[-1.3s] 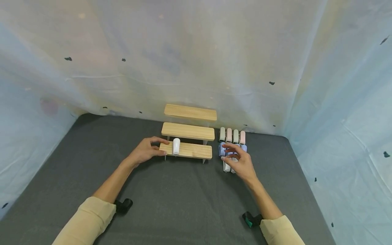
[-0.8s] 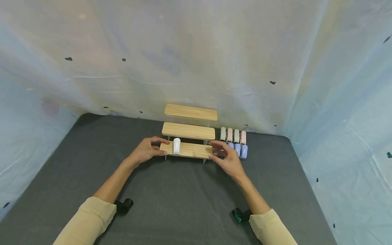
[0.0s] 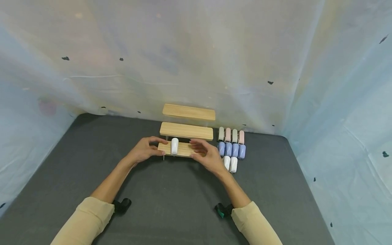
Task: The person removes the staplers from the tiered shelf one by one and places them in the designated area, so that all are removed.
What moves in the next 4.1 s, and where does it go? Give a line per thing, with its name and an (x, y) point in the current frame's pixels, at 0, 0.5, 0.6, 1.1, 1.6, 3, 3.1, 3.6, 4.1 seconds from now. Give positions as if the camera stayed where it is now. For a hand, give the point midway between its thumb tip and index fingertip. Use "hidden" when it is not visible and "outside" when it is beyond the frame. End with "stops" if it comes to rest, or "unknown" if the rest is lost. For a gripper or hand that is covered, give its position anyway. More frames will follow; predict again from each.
white mini stapler: (175, 146) (175, 146) (175, 146) (175, 146) (174, 146) (185, 149) (186, 149) (197, 151) (208, 153)
right hand: (188, 148) (179, 147) (178, 147) (173, 147) (171, 146) (182, 150) (184, 150) (195, 152) (205, 154)

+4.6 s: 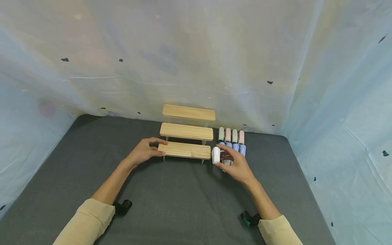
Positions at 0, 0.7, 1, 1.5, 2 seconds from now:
white mini stapler: hidden (232, 157) (237, 158) (243, 159) (242, 163)

